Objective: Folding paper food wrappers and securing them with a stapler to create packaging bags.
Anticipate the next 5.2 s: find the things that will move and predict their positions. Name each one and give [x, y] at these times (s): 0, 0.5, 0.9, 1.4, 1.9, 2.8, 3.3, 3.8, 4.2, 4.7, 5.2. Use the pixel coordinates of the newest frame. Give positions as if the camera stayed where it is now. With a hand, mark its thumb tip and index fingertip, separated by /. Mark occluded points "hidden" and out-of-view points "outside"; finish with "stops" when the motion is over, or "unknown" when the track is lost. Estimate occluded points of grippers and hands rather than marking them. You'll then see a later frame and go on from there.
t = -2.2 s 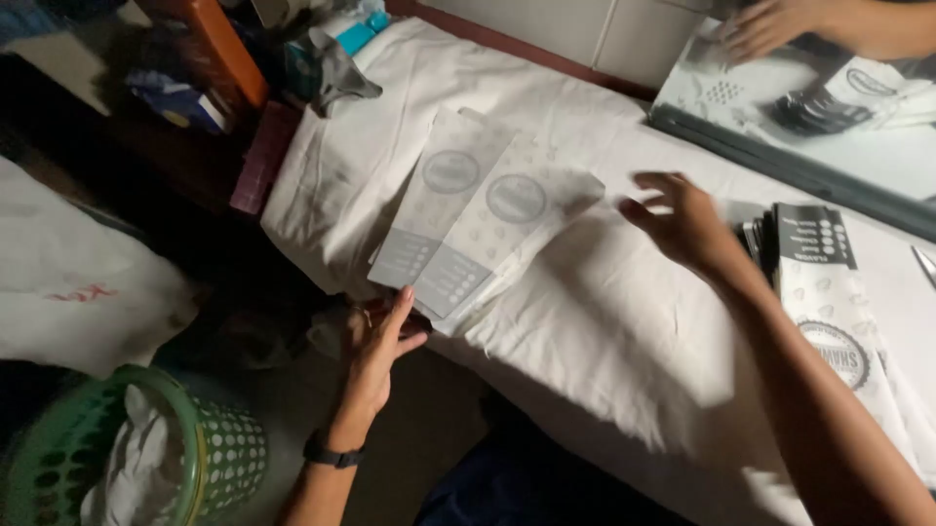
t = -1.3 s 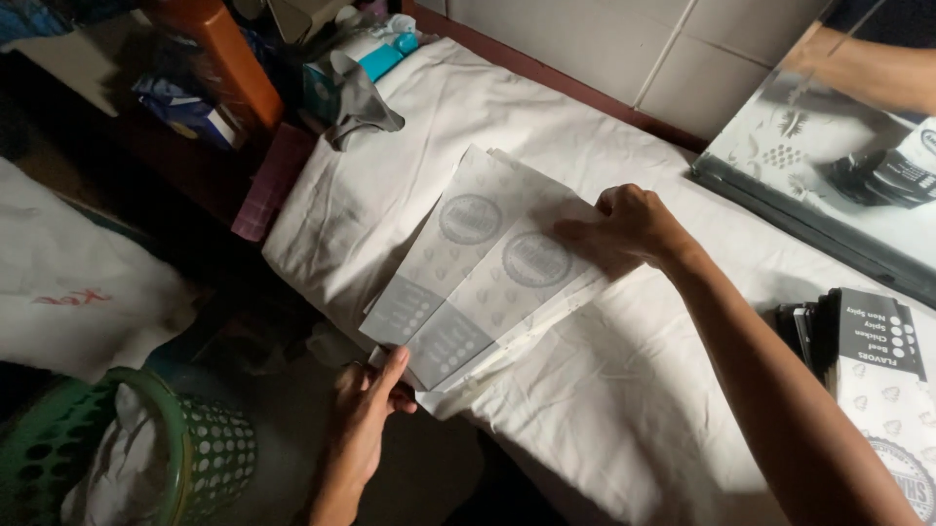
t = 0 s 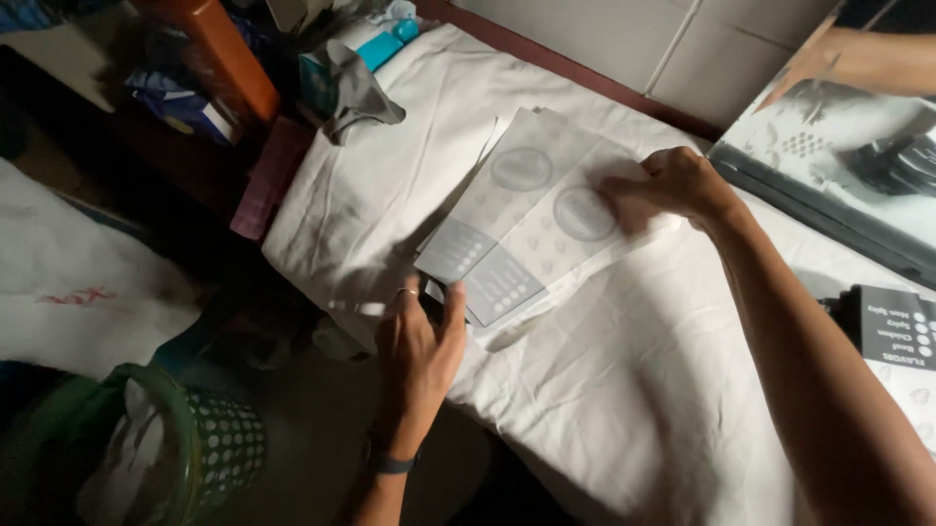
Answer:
stack of unfolded printed wrappers: [538, 216] [539, 216] [547, 211] [550, 209] [512, 248] stops
printed paper wrapper sheet: hidden [493, 324] [485, 323] [389, 419] [530, 422] [562, 482] [593, 413] [605, 409] [609, 414] [589, 433] [576, 469]
printed paper wrapper sheet: hidden hidden hidden hidden [562, 183] [553, 194] [561, 206] [569, 212] [569, 206] [582, 260] [583, 389]
left hand: [453, 286]/[419, 281] [477, 330]/[486, 342] [453, 348]/[454, 369] [299, 514]/[293, 502] [355, 498]/[325, 513] [403, 456]/[419, 437] [474, 425]/[470, 414] [484, 415]/[482, 382] [482, 416]/[486, 389] [490, 420]/[485, 386] [484, 407]/[454, 441]
right hand: [603, 188]/[637, 183] [630, 180]/[649, 173] [637, 174]/[664, 192] [634, 174]/[657, 176] [517, 296]/[509, 267] [510, 296]/[496, 277] [523, 288]/[489, 272] [535, 285]/[534, 274] [512, 289]/[513, 280] [543, 362]/[521, 346] [572, 362]/[550, 343]

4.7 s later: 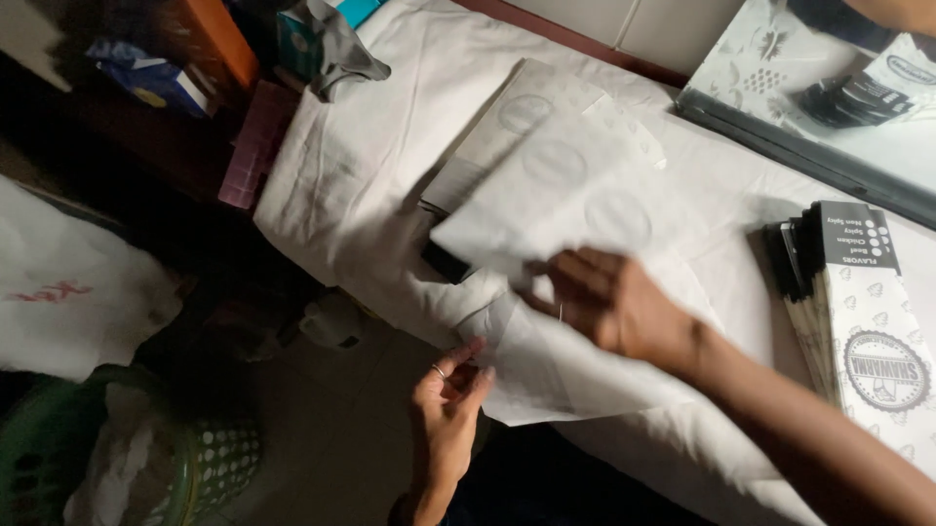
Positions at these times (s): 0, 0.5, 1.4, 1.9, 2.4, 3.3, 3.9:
printed paper wrapper sheet: [585, 373] [576, 406] [582, 358] [593, 323] [520, 149] hidden hidden
printed paper wrapper sheet: [570, 197] [577, 329] [582, 329] [594, 308] [526, 139] hidden hidden
printed shawarma wrapper: hidden [546, 154] [550, 154] [563, 144] [591, 203] [642, 313] [631, 343]
left hand: [491, 372]/[483, 342] [484, 361]/[458, 396] [477, 355]/[481, 341] [492, 341]/[501, 320] [432, 190]/[434, 157] [516, 324]/[494, 345] [530, 311]/[507, 312]
right hand: [541, 299]/[520, 285] [566, 300]/[545, 285] [536, 211]/[531, 214] [656, 137]/[646, 138] unknown

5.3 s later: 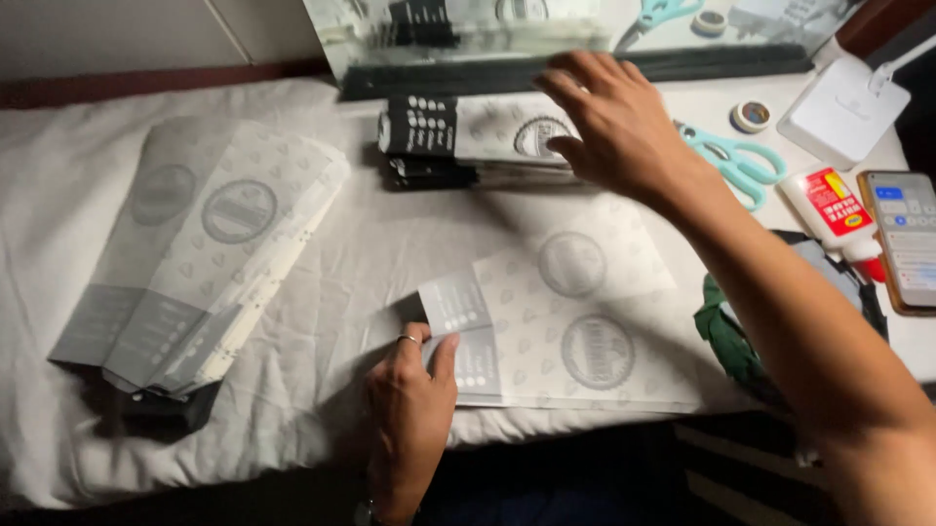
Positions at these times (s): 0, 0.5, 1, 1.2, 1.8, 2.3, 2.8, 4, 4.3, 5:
left hand: [457, 342]/[430, 343] [492, 416]/[481, 397] [493, 396]/[484, 392] [492, 395]/[484, 390] [481, 395]/[470, 396] [448, 396]/[439, 397] [454, 391]/[440, 401] [553, 458]/[542, 389] [543, 468]/[550, 383] [535, 471]/[572, 386]
right hand: [557, 157]/[542, 95] [657, 424]/[642, 412] [676, 387]/[661, 380] [668, 370]/[663, 372] [520, 400]/[511, 394] [526, 396]/[516, 389] [525, 386]/[530, 388] [591, 385]/[599, 377] [584, 380]/[599, 371] [627, 380]/[639, 375]

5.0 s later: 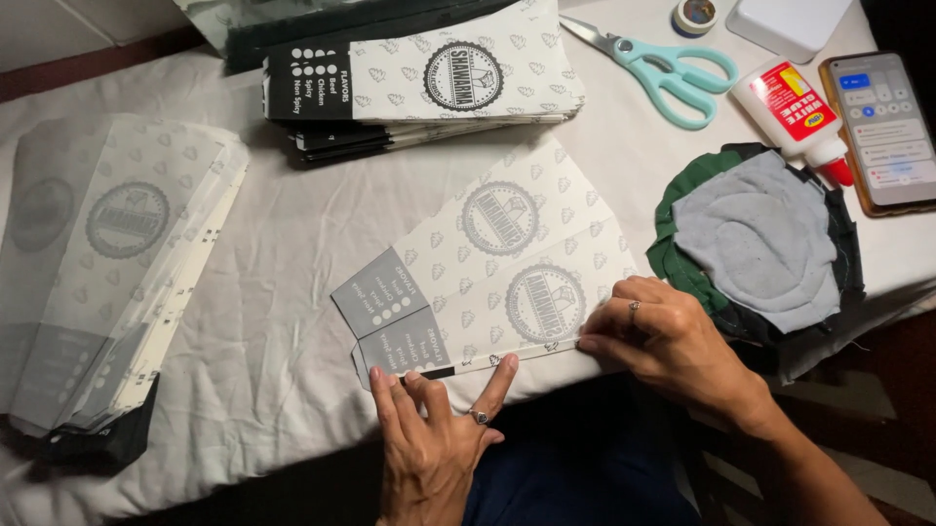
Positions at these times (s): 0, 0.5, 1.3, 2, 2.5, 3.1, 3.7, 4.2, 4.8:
small round white jar: [695, 15] [695, 15] [695, 15] [592, 305] [607, 349] [575, 360] [651, 342] [499, 381] [478, 398]
left hand: [505, 442]/[519, 359] [498, 440]/[527, 354] [494, 441]/[527, 354] [452, 393]/[532, 352] [459, 390]/[531, 347] [461, 394]/[528, 349] [462, 400]/[528, 353] [481, 430]/[440, 389] [486, 426]/[449, 383]
right hand: [580, 341]/[593, 334] [620, 329]/[635, 330] [791, 86]/[802, 77] [600, 305]/[582, 271] [611, 364]/[606, 334] [582, 371]/[566, 344] [648, 367]/[648, 334] [512, 406]/[499, 352] [497, 407]/[487, 354]

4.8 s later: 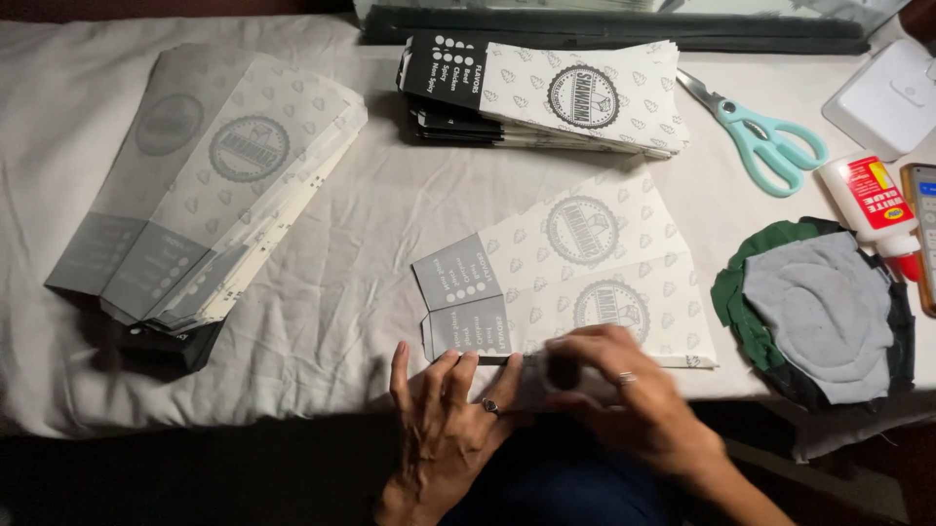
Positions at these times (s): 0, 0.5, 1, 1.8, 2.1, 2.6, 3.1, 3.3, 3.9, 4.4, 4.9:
printed shawarma wrapper: [567, 281] [571, 278] [570, 277] [571, 277] [571, 277] [572, 273] [574, 267] [578, 273] [590, 318] stops
small round white jar: [559, 373] [560, 369] hidden hidden hidden hidden [354, 330] stops
left hand: [539, 408]/[514, 360] [541, 421]/[521, 368] [562, 384]/[536, 361] [411, 354]/[396, 344] [545, 382]/[540, 357] [371, 337]/[399, 310] [534, 244]/[507, 205] [536, 225]/[527, 226] [556, 352]/[557, 350] [554, 350]/[561, 343] [510, 354]/[511, 350]
right hand: [557, 392]/[561, 339] [554, 384]/[559, 342] [576, 378]/[569, 366] [577, 378]/[572, 365] [579, 376]/[572, 364] [573, 376]/[567, 362] [579, 373]/[567, 356] [581, 376]/[568, 357] [635, 363]/[628, 358] [659, 369]/[626, 349] [655, 367]/[631, 350]

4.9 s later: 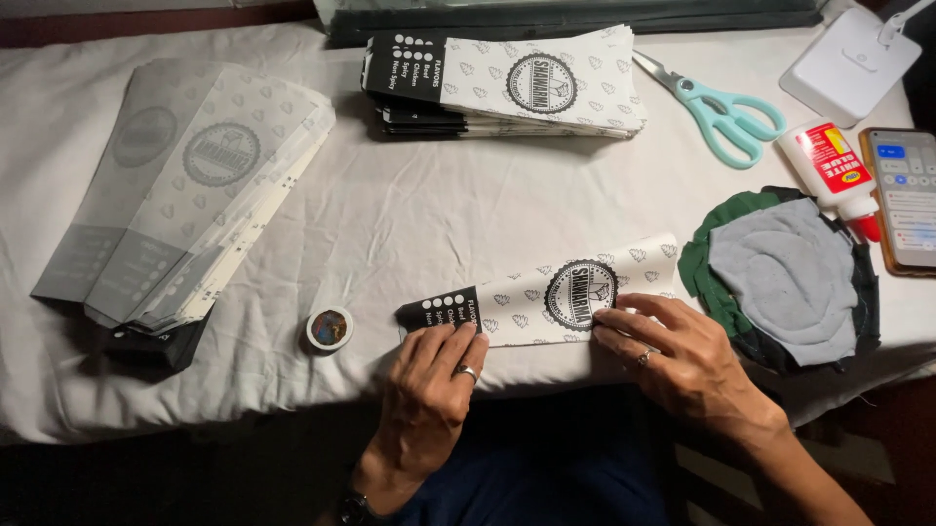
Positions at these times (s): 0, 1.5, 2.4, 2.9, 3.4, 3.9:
printed shawarma wrapper: [553, 298] [550, 307] [567, 312] [563, 307] [540, 318] [534, 320]
small round white jar: [329, 329] [329, 329] [340, 330] [400, 313] [637, 264] [460, 277]
left hand: [477, 344]/[479, 340] [493, 347]/[491, 356] [543, 387]/[550, 367] [542, 364]/[542, 351] [498, 365]/[536, 354] [511, 370]/[539, 352]
right hand: [619, 347]/[595, 332] [645, 367]/[617, 346] [339, 359]/[329, 350] [400, 332]/[395, 320] [639, 288]/[620, 273] [469, 295]/[452, 286]

